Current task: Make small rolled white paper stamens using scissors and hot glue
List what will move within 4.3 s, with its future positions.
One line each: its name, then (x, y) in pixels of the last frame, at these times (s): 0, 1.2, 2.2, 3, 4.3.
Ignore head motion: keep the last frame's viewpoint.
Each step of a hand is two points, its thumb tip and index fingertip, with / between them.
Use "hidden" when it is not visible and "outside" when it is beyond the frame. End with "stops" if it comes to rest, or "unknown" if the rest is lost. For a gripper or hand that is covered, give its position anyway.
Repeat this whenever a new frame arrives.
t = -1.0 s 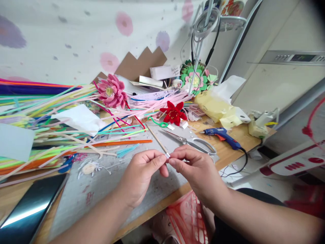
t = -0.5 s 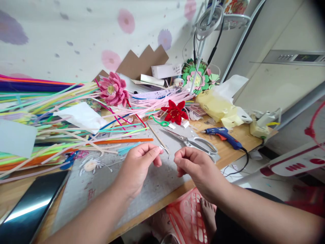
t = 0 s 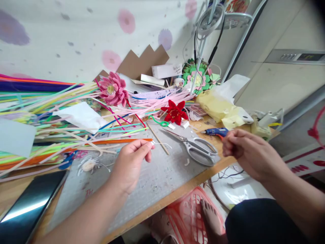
small rolled white paper strip: (153, 143) (158, 150) (160, 152) (159, 150) (170, 163)
blue hot glue gun: (221, 133) (211, 156) (198, 165) (229, 130) (217, 138)
left hand: (152, 143)/(151, 151) (156, 150)/(157, 159) (159, 153)/(163, 156) (158, 149)/(155, 161) (167, 163)/(171, 172)
right hand: (228, 137)/(231, 141) (199, 170)/(196, 160) (192, 171)/(198, 176) (219, 137)/(223, 139) (171, 164)/(173, 165)

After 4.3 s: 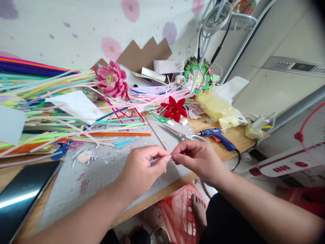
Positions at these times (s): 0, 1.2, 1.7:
small rolled white paper strip: (171, 157) (172, 158) (163, 144)
left hand: (168, 157)/(171, 165) (170, 157)/(168, 174) (165, 144)/(163, 152)
right hand: (172, 157)/(173, 159) (173, 159)/(173, 161) (195, 146)/(191, 139)

